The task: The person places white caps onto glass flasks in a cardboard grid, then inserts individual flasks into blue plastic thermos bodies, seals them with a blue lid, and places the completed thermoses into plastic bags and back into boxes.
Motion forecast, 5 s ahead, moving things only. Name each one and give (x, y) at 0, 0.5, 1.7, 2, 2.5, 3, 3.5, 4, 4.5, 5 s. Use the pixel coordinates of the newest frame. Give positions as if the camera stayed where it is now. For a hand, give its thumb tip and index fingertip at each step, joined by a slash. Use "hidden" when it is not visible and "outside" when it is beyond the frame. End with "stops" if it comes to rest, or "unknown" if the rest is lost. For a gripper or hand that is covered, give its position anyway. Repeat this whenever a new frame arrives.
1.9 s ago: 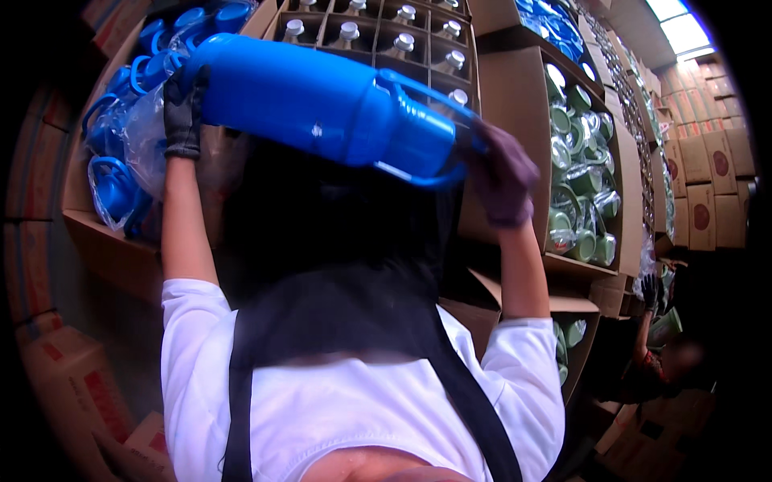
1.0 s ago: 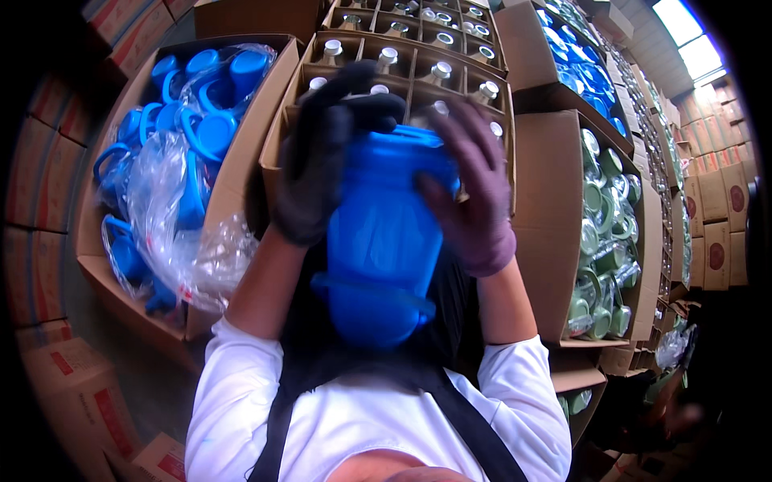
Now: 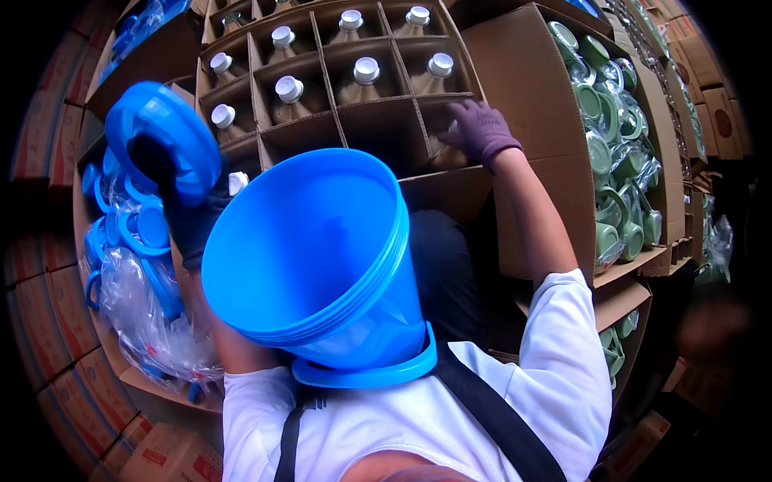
blue plastic thermos body: (332, 277) (332, 277) (332, 295) (335, 313) (340, 322) (342, 332) (341, 316) (336, 308) (405, 329) (342, 307)
round blue screw lid: (163, 139) (163, 159) (162, 295) (107, 260) (251, 218) (256, 230) (264, 220) (267, 216) (368, 168) (280, 210)
silvered glass flask: (446, 147) (456, 102) (298, 240) (292, 262) (290, 304) hidden hidden hidden hidden hidden
left hand: (178, 174)/(196, 143) (204, 146)/(250, 112) (203, 220)/(221, 179) (137, 216)/(145, 175) (185, 326)/(174, 179) (202, 346)/(182, 219) (243, 313)/(197, 250) (177, 264)/(211, 179) (357, 262)/(320, 195) (188, 217)/(191, 172)
right hand: (446, 133)/(450, 110) (459, 86)/(478, 27) (269, 146)/(256, 116) (296, 241)/(266, 216) (379, 203)/(331, 108) (399, 211)/(336, 128) (406, 209)/(338, 134) (390, 248)/(352, 121) (410, 112)/(347, 131) (489, 152)/(363, 112)

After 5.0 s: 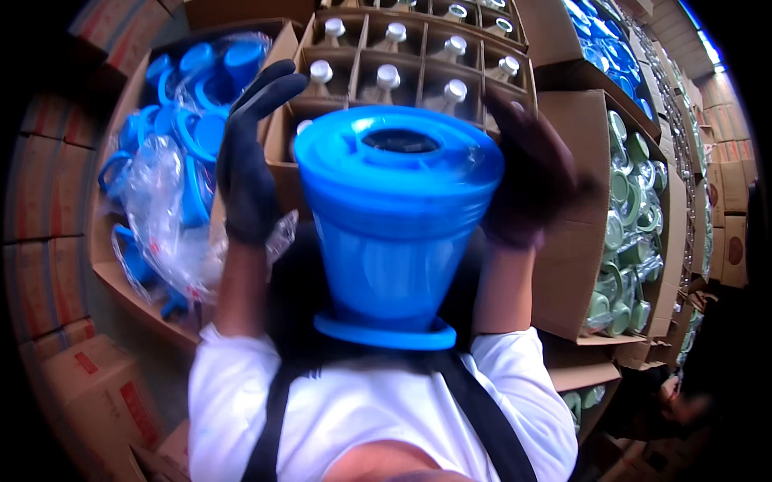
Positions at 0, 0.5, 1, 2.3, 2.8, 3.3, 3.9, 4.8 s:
blue plastic thermos body: (390, 263) (386, 279) (383, 285) (435, 358) (448, 361) (397, 385) (389, 320) (441, 337)
round blue screw lid: (398, 151) (392, 161) (388, 169) (548, 240) (584, 255) (559, 254) (511, 154) (489, 167)
clear plastic bag with red print: (169, 229) (169, 229) (169, 229) (169, 229) (169, 229) (169, 229) (195, 214) (434, 13)
left hand: (298, 123)/(315, 91) (303, 141)/(294, 89) (310, 207)/(361, 146) (422, 353)/(410, 295) (459, 358)/(453, 290) (410, 354)/(408, 298) (153, 161)/(147, 142) (242, 97)/(218, 57)
right hand: (563, 167)/(486, 113) (543, 150)/(499, 116) (552, 197)/(454, 167) (535, 221)/(559, 238) (580, 232)/(585, 255) (555, 256)/(563, 239) (473, 104)/(494, 112) unknown

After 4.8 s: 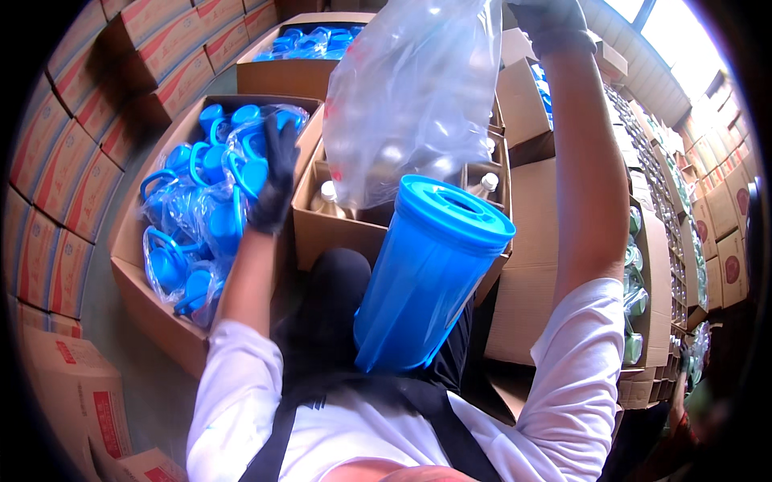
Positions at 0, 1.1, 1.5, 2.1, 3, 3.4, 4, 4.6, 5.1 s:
blue plastic thermos body: (416, 289) (416, 289) (365, 288) (155, 260) (106, 241) (123, 245) (141, 255) hidden hidden
round blue screw lid: (456, 211) (456, 211) (389, 174) hidden hidden hidden hidden hidden hidden
clear plastic bag with red print: (410, 102) (419, 212) (364, 229) (132, 223) (115, 241) (132, 249) (150, 267) hidden hidden
blue plastic thermos body: hidden hidden hidden hidden hidden hidden (151, 222) (236, 213) (434, 306)
clear plastic bag with red print: hidden hidden hidden hidden hidden hidden (152, 215) (216, 216) (286, 244)
left hand: (294, 146)/(277, 118) (347, 243)/(339, 199) (334, 396)/(340, 370) (250, 281)/(199, 253) (162, 172)/(144, 167) (156, 202)/(146, 197) (139, 260)/(145, 263) (172, 234)/(166, 222) (169, 176)/(152, 171)
right hand: outside (497, 283)/(498, 266) (425, 333)/(418, 325) (164, 108)/(142, 108) (83, 231)/(83, 227) (107, 249)/(105, 252) (160, 203)/(161, 196) (404, 111)/(352, 93) (559, 341)/(537, 332)

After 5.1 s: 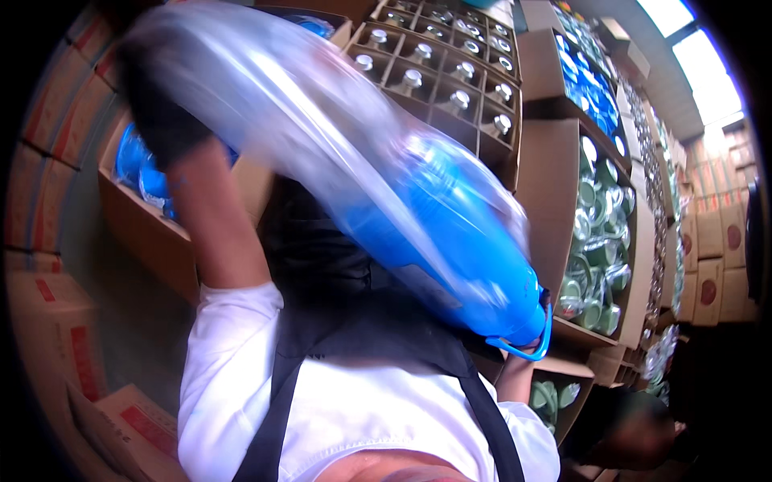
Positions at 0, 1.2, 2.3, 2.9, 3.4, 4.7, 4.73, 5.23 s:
blue plastic thermos body: (434, 235) (450, 243) (384, 159) (372, 155) (372, 155) (372, 155) (372, 155) (409, 191)
round blue screw lid: hidden (403, 102) (384, 98) (380, 49) (380, 57) (270, 46) (263, 57) (268, 119)
silvered glass flask: (408, 84) (408, 84) (408, 84) (389, 96) (397, 99) (448, 29) (447, 29) (438, 110)
clear plastic bag with red print: (314, 133) (230, 148) stops
left hand: (199, 52)/(180, 47) (349, 118)/(348, 91) (327, 83)/(330, 75) (373, 56)/(355, 60) (358, 58)/(347, 53) (309, 42)/(323, 30) (304, 47)/(319, 35) (300, 83)/(324, 67)
right hand: (552, 293)/(532, 280) (517, 327)/(484, 328) (411, 93)/(408, 65) (385, 87)/(393, 74) (399, 93)/(406, 78) (533, 108)/(513, 50) (524, 119)/(509, 58) (455, 76)/(437, 67)

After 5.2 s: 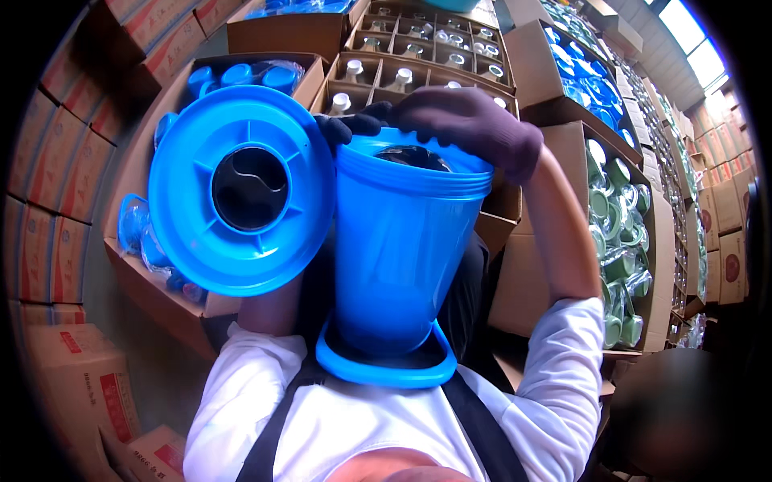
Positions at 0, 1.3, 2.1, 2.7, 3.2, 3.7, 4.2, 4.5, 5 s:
blue plastic thermos body: (398, 247) (393, 233) (390, 239) (391, 229) (393, 218) (394, 219) (398, 224) (383, 238) (381, 305)
round blue screw lid: (244, 189) (402, 131) (402, 148) (406, 141) (403, 141) (403, 142) (416, 156) (392, 153) (391, 187)
left hand: (268, 146)/(290, 121) (325, 142)/(354, 105) (340, 155)/(358, 124) (377, 149)/(381, 125) (322, 112)/(357, 90) (313, 117)/(336, 91) (313, 111)/(358, 95) (281, 107)/(326, 79) (377, 141)/(401, 142)
right hand: (419, 124)/(400, 111) (491, 145)/(444, 107) (479, 156)/(434, 132) (484, 160)/(448, 129) (530, 131)/(457, 96) (540, 159)/(489, 114) (505, 122)/(470, 101) (519, 122)/(484, 92) (440, 173)/(391, 152)

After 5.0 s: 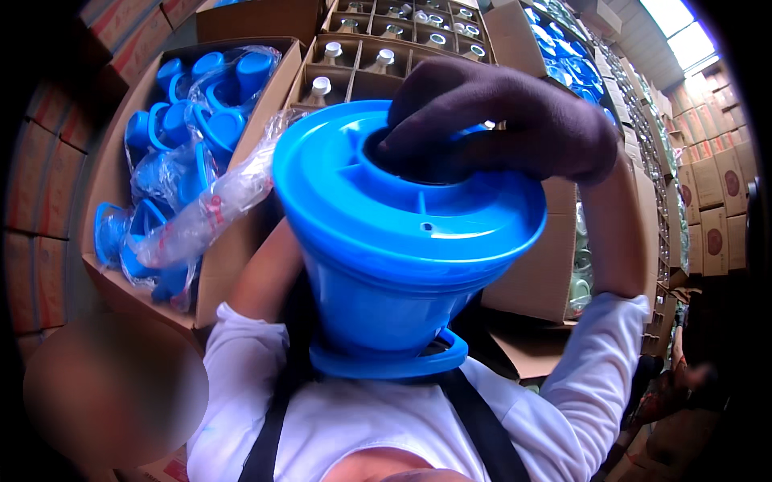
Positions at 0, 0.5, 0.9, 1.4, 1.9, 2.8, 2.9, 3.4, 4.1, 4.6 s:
blue plastic thermos body: (386, 301) (417, 302) (422, 327) (425, 323) (427, 324) (411, 242) (433, 253) (433, 253) (433, 253) (388, 236)
round blue screw lid: (408, 181) (480, 262) (497, 342) (515, 321) (498, 338) (465, 161) (501, 172) (501, 172) (501, 172) (411, 132)
clear plastic bag with red print: (217, 205) (217, 205) (217, 205) (217, 205) (217, 205) (233, 180) (267, 152) (426, 85) (429, 107) (390, 188)
left hand: (379, 128)/(399, 128) (365, 274)/(368, 230) (383, 298)/(394, 251) (416, 321)/(411, 254) (381, 308)/(412, 245) (343, 143)/(319, 113) (347, 115)/(336, 85) (398, 55)/outside (357, 96)/(353, 50) (328, 300)/(329, 273)
right hand: (459, 165)/(404, 142) (488, 200)/(487, 188) (504, 302)/(534, 287) (548, 273)/(543, 266) (537, 294)/(528, 270) (461, 100)/(457, 107) (484, 84)/(481, 75) (482, 83)/(478, 83) (519, 138)/(513, 136) (444, 287)/(441, 278)

